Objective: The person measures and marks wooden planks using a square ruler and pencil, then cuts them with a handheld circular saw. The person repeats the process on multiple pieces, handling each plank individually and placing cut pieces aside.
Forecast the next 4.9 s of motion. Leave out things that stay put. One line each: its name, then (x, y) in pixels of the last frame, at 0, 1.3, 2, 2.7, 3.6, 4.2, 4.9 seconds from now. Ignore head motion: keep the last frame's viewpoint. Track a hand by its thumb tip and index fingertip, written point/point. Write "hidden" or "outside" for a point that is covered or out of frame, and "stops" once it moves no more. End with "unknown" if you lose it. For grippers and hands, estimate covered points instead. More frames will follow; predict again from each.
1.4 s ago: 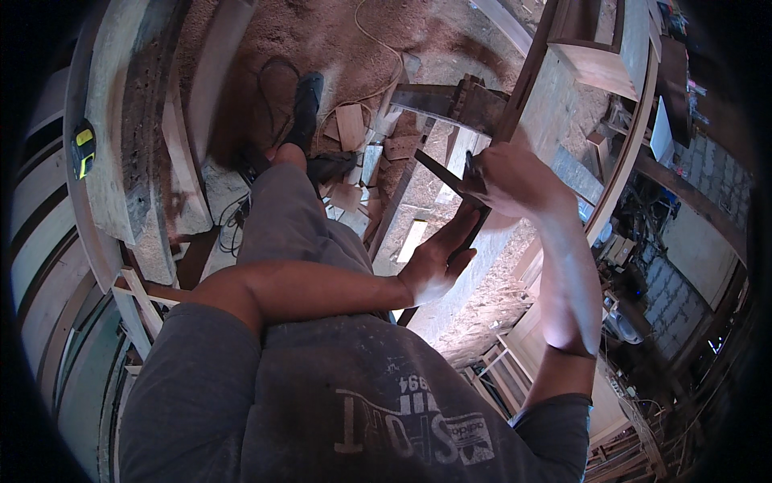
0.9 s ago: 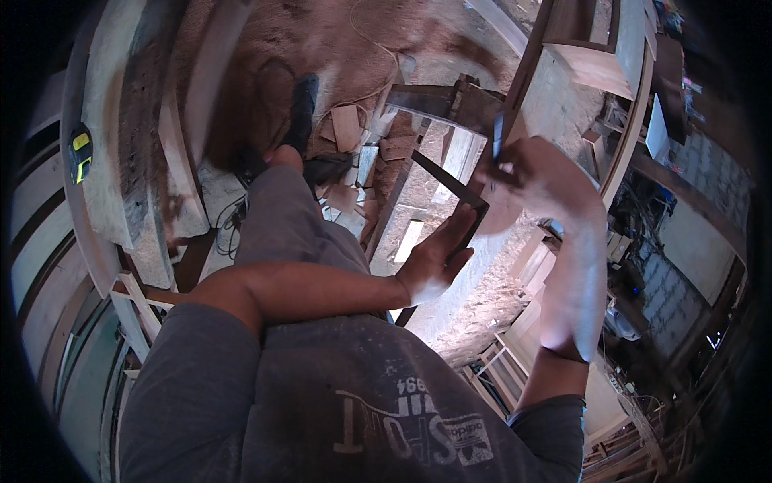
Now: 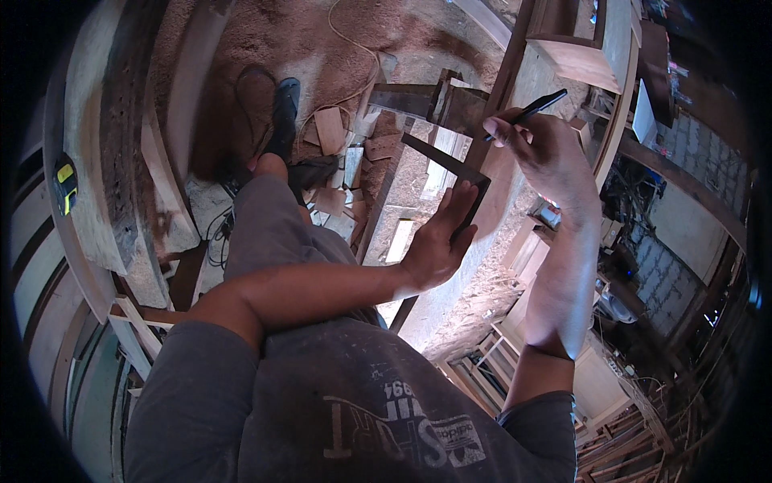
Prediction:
metal try square: (452, 164) (447, 169) (340, 185) (495, 296) (291, 325) (121, 251) (110, 230)
black marking pen: (528, 112) (465, 152) (482, 285) (459, 357) (274, 308) (88, 205) (89, 238)
left hand: (474, 231)/(472, 184) (473, 236)/(471, 190) (363, 205)/(358, 177) (469, 340)/(498, 344) (454, 208)/(471, 219) (456, 205)/(471, 211) (448, 205)/(466, 213)
right hand: (489, 123)/(498, 127) (468, 159)/(477, 155) (474, 251)/(460, 239) (486, 337)/(491, 305) (318, 318)/(288, 308) (116, 220)/(103, 230) (78, 205)/(76, 208)

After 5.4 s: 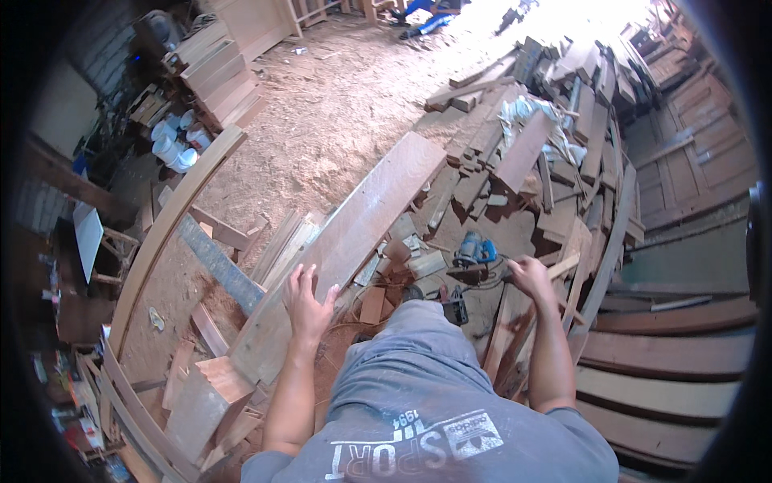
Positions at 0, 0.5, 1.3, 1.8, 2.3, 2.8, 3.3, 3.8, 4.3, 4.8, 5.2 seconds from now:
wide wooden plank: (344, 242) (337, 258) (346, 259) (272, 182) (385, 56) (389, 168) (361, 240) (342, 238) (336, 234) (331, 235) (340, 230)
left hand: (334, 286)/(317, 270) (361, 306)/(365, 305) (344, 272)/(343, 272) (286, 186)/(271, 184) (392, 121)/(371, 105) (402, 165)/(382, 162) (343, 250)/(313, 263) (304, 251)/(286, 262) (298, 255)/(281, 268) (298, 251)/(282, 263) (301, 247)/(283, 251)
right hand: (510, 263)/(517, 264) (435, 145)/(430, 151) (461, 156)/(454, 157) (472, 213)/(459, 208) (411, 157)/(387, 123) (410, 215)/(405, 191) (388, 246)/(390, 238) (350, 250)/(353, 252) (343, 254)/(350, 273) (341, 250)/(348, 264) (343, 250)/(350, 264)

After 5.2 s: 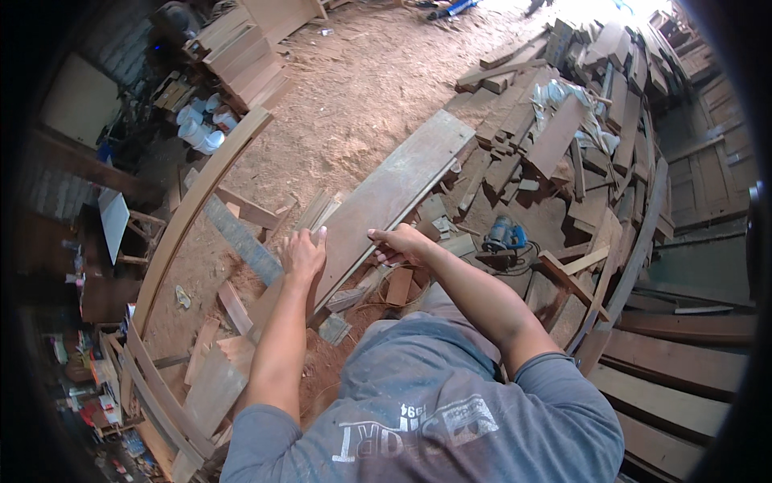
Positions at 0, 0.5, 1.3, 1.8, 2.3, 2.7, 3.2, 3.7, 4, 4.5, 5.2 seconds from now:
wide wooden plank: (368, 211) (378, 202) (315, 188) (383, 203) (374, 217) (365, 225) (359, 236) stops
red and blue circular saw: hidden (488, 275) (473, 288) (488, 297) (487, 237) (452, 218) (445, 213) (439, 212) (438, 211) (432, 206) (420, 200)
left hand: (327, 228)/(309, 232) (332, 229)/(316, 230) (305, 245)/(288, 247) (339, 233)/(319, 232) (352, 223)/(329, 224) (351, 220)/(329, 222) (354, 217)/(329, 219) stops
right hand: (370, 232)/(377, 246) (451, 266)/(456, 273) (461, 288)/(472, 280) (487, 292)/(495, 298) (499, 246)/(498, 238) (463, 227)/(468, 221) (455, 213)/(456, 204) (448, 207)/(448, 202) (449, 208)/(448, 201) (445, 205)/(443, 199) (429, 195)/(429, 192)

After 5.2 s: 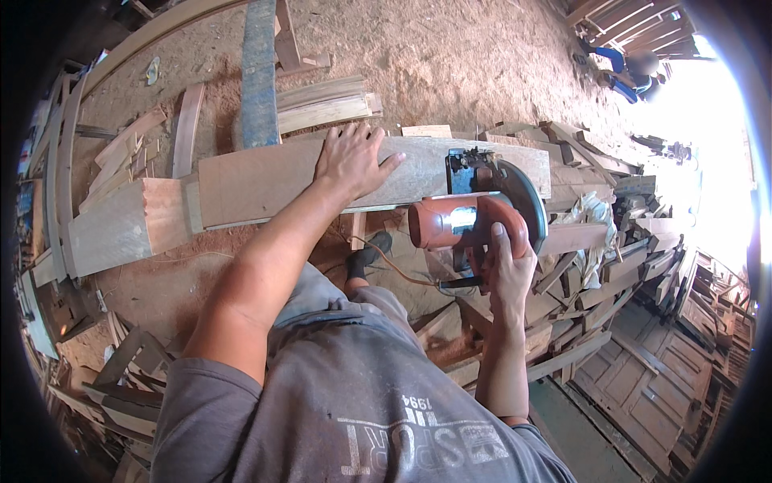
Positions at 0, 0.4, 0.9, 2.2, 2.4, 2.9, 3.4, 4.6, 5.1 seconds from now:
wide wooden plank: (380, 173) (380, 172) (371, 172) (322, 172) (339, 171) (383, 169) (359, 160) (376, 167) (334, 172)
red and blue circular saw: (480, 215) (479, 203) (480, 190) (481, 171) (494, 233) (437, 285) (409, 284) hidden hidden
left hand: (401, 156)/(377, 127) (403, 157)/(378, 131) (403, 158)/(379, 132) (390, 157)/(377, 127) (399, 155)/(375, 129) (378, 150)/(354, 128) (351, 143)/(332, 133) (379, 157)/(360, 137) (401, 155)/(375, 131)
right hand: (495, 226)/(493, 217) (497, 212)/(494, 203) (498, 199)/(495, 193) (497, 158)/(494, 156) (513, 234)/(508, 222) (437, 278)/(437, 278) (406, 275)/(405, 283) (405, 186)/(412, 152) (464, 144)/(469, 135)

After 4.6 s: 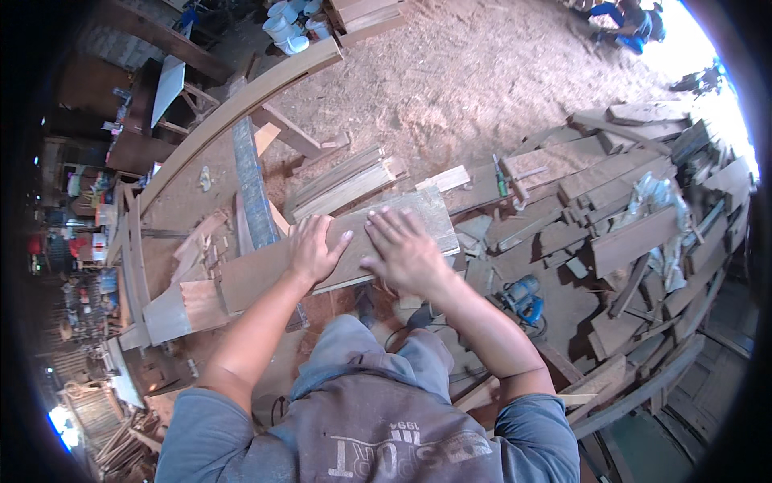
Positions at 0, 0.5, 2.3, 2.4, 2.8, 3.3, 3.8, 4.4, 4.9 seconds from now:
metal try square: hidden hidden (475, 474) (475, 474) (475, 474) (475, 474) (492, 466) (488, 458) (483, 477)
black marking pen: hidden hidden outside outside outside (489, 469) (477, 458) (477, 460) (472, 464)
wide wooden plank: (344, 248) (337, 251) (341, 215) (342, 211) (349, 202) (358, 224) (360, 226) stops
left hand: (350, 236)/(332, 222) (366, 229)/(346, 211) (318, 248)/(308, 204) (319, 254)/(310, 204) (328, 263)/(332, 204) (333, 275)/(335, 214) (336, 280)/(336, 218) (336, 284)/(335, 222) (333, 281)/(334, 225)
right hand: (367, 259)/(369, 223) (430, 192)/(439, 179) (474, 321)/(476, 322) (473, 332)/(474, 332) (484, 447)/(485, 444) (484, 470)/(487, 468) (469, 449)/(474, 460) (465, 449)/(470, 459) (478, 443)/(476, 447)

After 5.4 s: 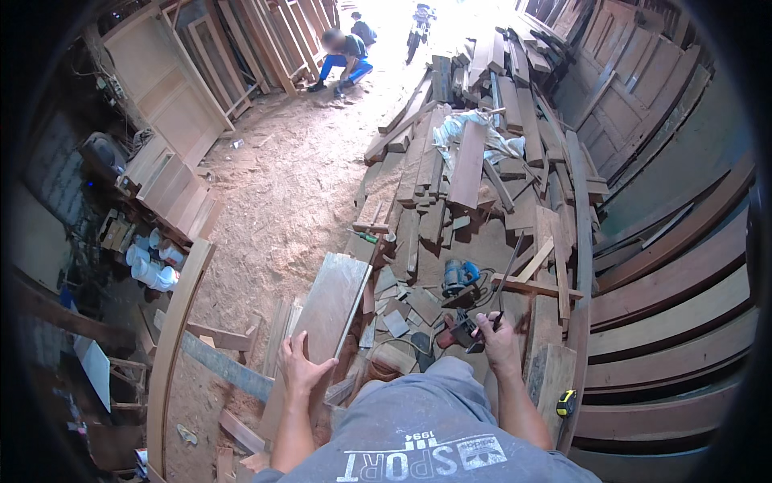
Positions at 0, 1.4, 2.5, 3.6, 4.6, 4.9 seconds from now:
metal try square: (503, 290) (430, 278) (480, 159) (330, 284) (342, 271) (344, 270)
black marking pen: (495, 324) hidden hidden (414, 262) (425, 271) (419, 267)
wide wooden plank: (320, 332) (373, 209) (318, 346) stops
left hand: (335, 363)/(302, 332) (384, 205)/(354, 197) (348, 337)/(336, 332) (358, 329)/(350, 309) (363, 321)/(364, 298) (363, 322)/(361, 301)
right hand: (482, 314)/(483, 321) (404, 291)/(412, 286) (483, 176)/(483, 182) (424, 240)/(409, 264) (423, 267)/(409, 281) (414, 262)/(401, 276)

